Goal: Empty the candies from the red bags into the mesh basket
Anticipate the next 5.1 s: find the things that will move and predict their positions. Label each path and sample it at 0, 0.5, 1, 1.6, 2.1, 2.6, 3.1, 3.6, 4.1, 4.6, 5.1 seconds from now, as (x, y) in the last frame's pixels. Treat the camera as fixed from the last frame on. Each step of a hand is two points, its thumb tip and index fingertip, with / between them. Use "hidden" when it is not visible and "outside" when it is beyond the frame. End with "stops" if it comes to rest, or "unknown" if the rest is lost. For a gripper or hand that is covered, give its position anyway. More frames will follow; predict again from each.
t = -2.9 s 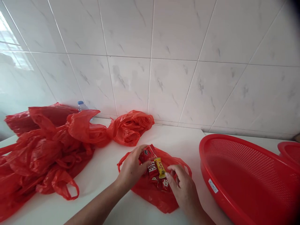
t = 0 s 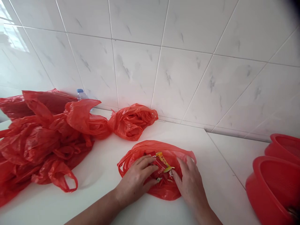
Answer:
red plastic bag with candies: (157, 169) (155, 167) (163, 159) (169, 174) (165, 170) (166, 182) (164, 164) (161, 174) (163, 172) (164, 172) (163, 169)
left hand: (153, 179)/(160, 168) (147, 169)/(155, 159) (145, 150)/(147, 128) (145, 173)/(157, 147) (150, 195)/(162, 178) (144, 192)/(141, 196) (155, 161)/(162, 146) (152, 188)/(160, 161) (150, 167)/(155, 159) (161, 191)/(165, 185) (160, 193)/(163, 196)
right hand: (175, 168)/(177, 157) (172, 171)/(173, 162) (195, 173)/(181, 156) (211, 195)/(197, 172) (172, 199)/(165, 180) (188, 213)/(183, 218) (173, 165)/(173, 148) (184, 188)/(176, 160) (182, 174)/(178, 170) (180, 171)/(180, 162) (167, 144)/(166, 147)

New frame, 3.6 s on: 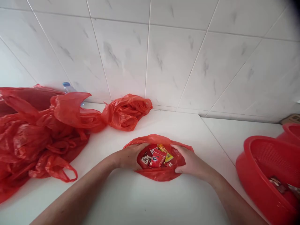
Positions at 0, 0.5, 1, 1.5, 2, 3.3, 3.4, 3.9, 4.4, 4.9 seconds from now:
red plastic bag with candies: (157, 158) (159, 155) (159, 155) (157, 153) (158, 153) stops
small red candy with cartoon face: (170, 164) (170, 164) (170, 164) (170, 164) hidden (172, 167) (172, 169) (173, 152) (169, 146) (169, 146)
left hand: (148, 171)/(155, 147) (146, 153)/(150, 146) (156, 172)/(160, 167) (156, 174)/(159, 177) (152, 157)/(152, 142) (155, 175)/(158, 176) (154, 175)/(157, 178) (155, 149)/(161, 148) (155, 154)/(155, 154) (146, 156)/(145, 158)
right hand: (179, 168)/(171, 145) (176, 156)/(173, 154) (175, 154)/(174, 146) (162, 131)/(162, 134) (167, 173)/(161, 164) (173, 170)/(174, 166) (173, 172)/(175, 166) (176, 155)/(173, 151) (174, 149)/(172, 151) (160, 175)/(160, 173)

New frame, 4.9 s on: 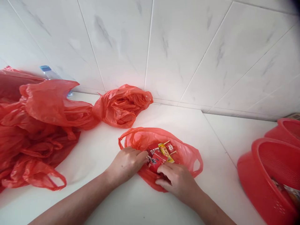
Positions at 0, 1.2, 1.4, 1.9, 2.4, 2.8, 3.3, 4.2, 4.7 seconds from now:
red plastic bag with candies: (161, 157) (161, 157) (163, 158) (160, 159) (160, 159) (168, 160) (166, 163) stops
small dark red candy: hidden (181, 146) (177, 146) (186, 149) (183, 156) (183, 154) (183, 150) (175, 150) (178, 149)
left hand: (145, 159)/(144, 160) (157, 146)/(164, 145) (158, 138)/(166, 131) (149, 150)/(159, 148) (148, 150)/(153, 147) (161, 135)/(167, 130) (155, 150)/(162, 152) (149, 149)/(154, 152) (151, 137)/(159, 134)
right hand: (160, 178)/(161, 177) (179, 147)/(174, 141) (176, 149)/(173, 142) (178, 150)/(181, 152) (176, 154)/(175, 154) (178, 148)/(172, 146) (182, 148)/(177, 145) (174, 149)/(171, 147) (176, 147)/(172, 147)

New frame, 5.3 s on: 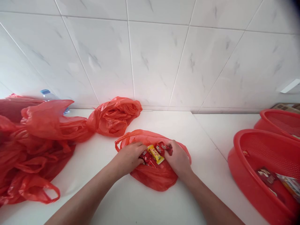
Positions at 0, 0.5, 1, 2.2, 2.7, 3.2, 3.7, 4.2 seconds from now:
flat red snack packet with round logo: (151, 162) (151, 162) (151, 162) (152, 155) (156, 151) (151, 161) (145, 156) (142, 160)
dark brown wrapped candy: (145, 156) (144, 158) (142, 161) (135, 157) (141, 161) (141, 160) (142, 165) (142, 168)
left hand: (140, 158)/(147, 155) (147, 150)/(148, 154) (142, 148)/(144, 148) (135, 160)/(137, 159) (139, 163)/(145, 160) (138, 164)/(144, 155) (137, 166)/(142, 166) (138, 168)/(149, 157)
right hand: (167, 151)/(166, 148) (167, 150)/(162, 149) (159, 158)/(161, 163) (162, 155)/(166, 160) (166, 153)/(168, 157) (165, 163)/(159, 159) (158, 161)/(155, 159) (160, 156)/(160, 159)

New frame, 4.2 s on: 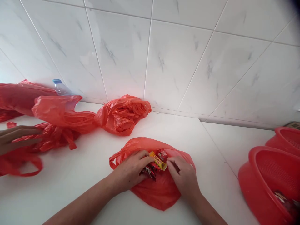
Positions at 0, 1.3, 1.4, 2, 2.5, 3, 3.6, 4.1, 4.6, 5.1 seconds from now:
yellow wrapped candy: (158, 161) (158, 162) (157, 162) (158, 162) (157, 158) stops
dark brown wrapped candy: (150, 172) (150, 172) (150, 172) (150, 172) (149, 166) (149, 163) (147, 167) stops
left hand: (144, 172)/(157, 161) (144, 174)/(159, 164) (144, 174)/(159, 164) (142, 175)/(159, 166) (143, 167)/(154, 156) (142, 164)/(154, 154) (143, 162)/(153, 151) (138, 161)/(153, 151) (141, 158)/(150, 151) (144, 180)/(153, 152)
right hand: (168, 162)/(167, 166) (168, 159)/(164, 160) (167, 159)/(164, 161) (167, 157)/(166, 153) (170, 157)/(165, 153) (164, 165)/(161, 157) (170, 156)/(166, 153) (170, 156)/(166, 152) (167, 157)/(162, 155) (160, 151)/(162, 156)

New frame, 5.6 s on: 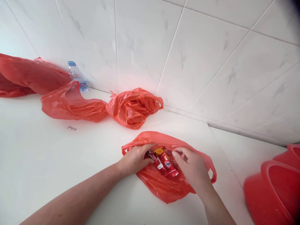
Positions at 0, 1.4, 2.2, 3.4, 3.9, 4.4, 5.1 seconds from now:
yellow wrapped candy: (161, 152) (161, 152) (161, 152) (161, 152) (161, 152) (161, 152) (167, 159)
flat red snack packet with round logo: (168, 166) (168, 166) (162, 162) (170, 162) (160, 154) (156, 150) (155, 152)
red candy with white lettered label: (158, 162) (158, 162) (158, 162) (158, 162) (158, 162) (157, 172) (159, 172)
left hand: (152, 160)/(160, 148) (155, 158)/(162, 152) (160, 163)/(157, 156) (166, 156)/(165, 144) (158, 154)/(156, 144) (153, 150)/(152, 140) (153, 150)/(153, 142)
right hand: (175, 152)/(174, 155) (183, 172)/(182, 161) (169, 164)/(166, 158) (178, 165)/(179, 169) (169, 171)/(169, 175) (168, 179)/(167, 182) (173, 166)/(172, 163)

